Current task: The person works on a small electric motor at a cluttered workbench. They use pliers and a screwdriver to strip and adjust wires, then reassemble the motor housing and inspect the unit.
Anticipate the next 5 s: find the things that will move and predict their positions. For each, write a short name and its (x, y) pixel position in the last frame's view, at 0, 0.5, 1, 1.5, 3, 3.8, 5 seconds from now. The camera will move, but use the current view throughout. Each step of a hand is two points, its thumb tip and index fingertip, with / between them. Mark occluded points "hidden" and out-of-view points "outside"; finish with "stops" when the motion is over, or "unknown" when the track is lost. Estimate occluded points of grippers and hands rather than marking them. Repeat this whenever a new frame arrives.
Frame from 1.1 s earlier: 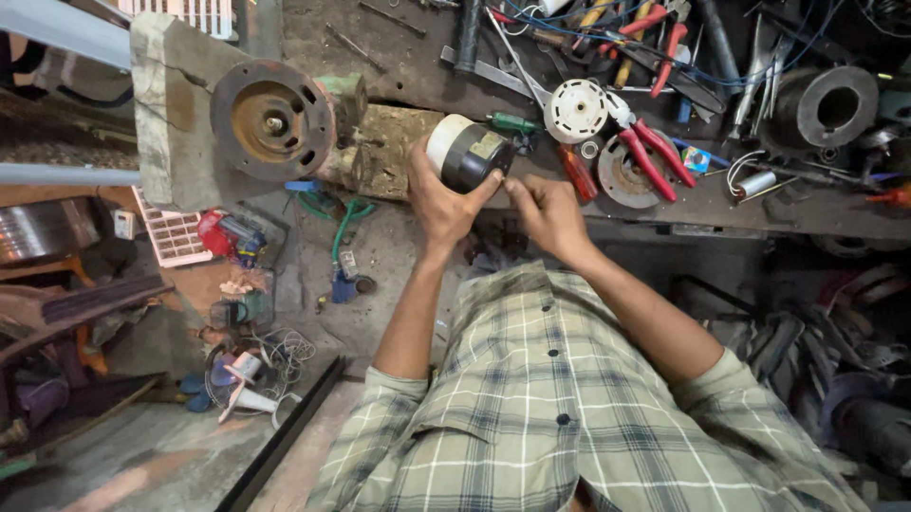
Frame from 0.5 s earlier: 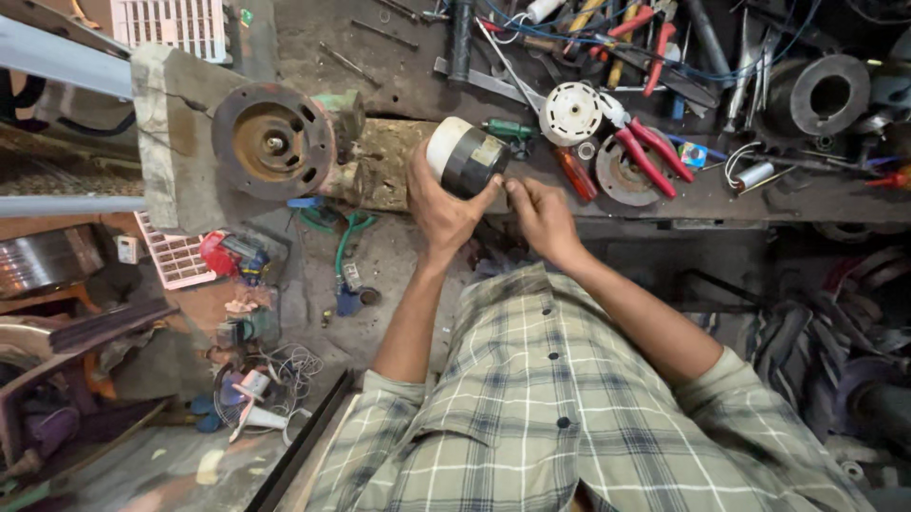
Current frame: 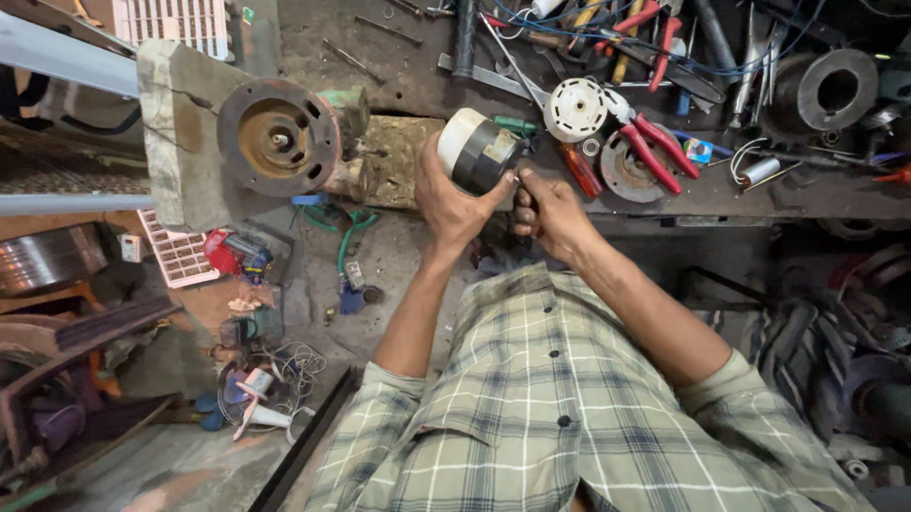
small black and white electric motor: (478, 152) (482, 156) (485, 155) (497, 177) (498, 184) (501, 190) (475, 233)
left hand: (508, 174)/(440, 131) (512, 174)/(445, 133) (515, 175)/(451, 133) (490, 174)/(483, 161) (493, 181)/(485, 168) (487, 182)/(487, 177) (467, 227)/(464, 215)
right hand: (519, 173)/(519, 201) (523, 175)/(524, 206) (532, 175)/(524, 216) (515, 194)/(508, 171) (504, 199)/(513, 185) (518, 202)/(507, 184) (486, 252)/(482, 234)

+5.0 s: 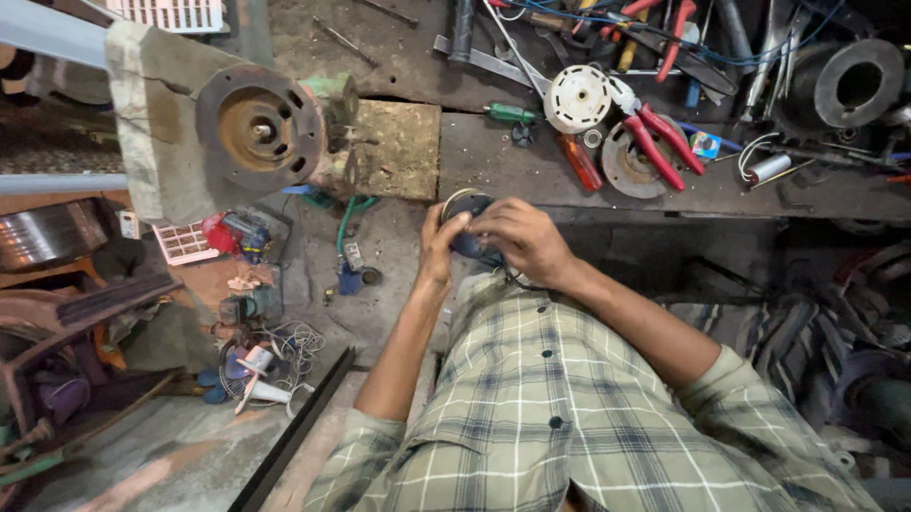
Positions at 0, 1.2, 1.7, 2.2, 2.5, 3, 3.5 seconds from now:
small black and white electric motor: (470, 225) (486, 210) (493, 198) (500, 197) (506, 181) (524, 167) (484, 163)
left hand: (462, 218)/(460, 205) (473, 202)/(473, 189) (482, 194)/(483, 182) (484, 192)/(485, 178) (515, 205)/(489, 157) (541, 200)/(503, 143) (512, 179)/(447, 142)
right hand: (480, 246)/(475, 228) (494, 230)/(488, 212) (491, 221)/(503, 208) (498, 221)/(521, 172) (520, 178)/(513, 143) (534, 172)/(530, 128) (519, 205)/(530, 199)

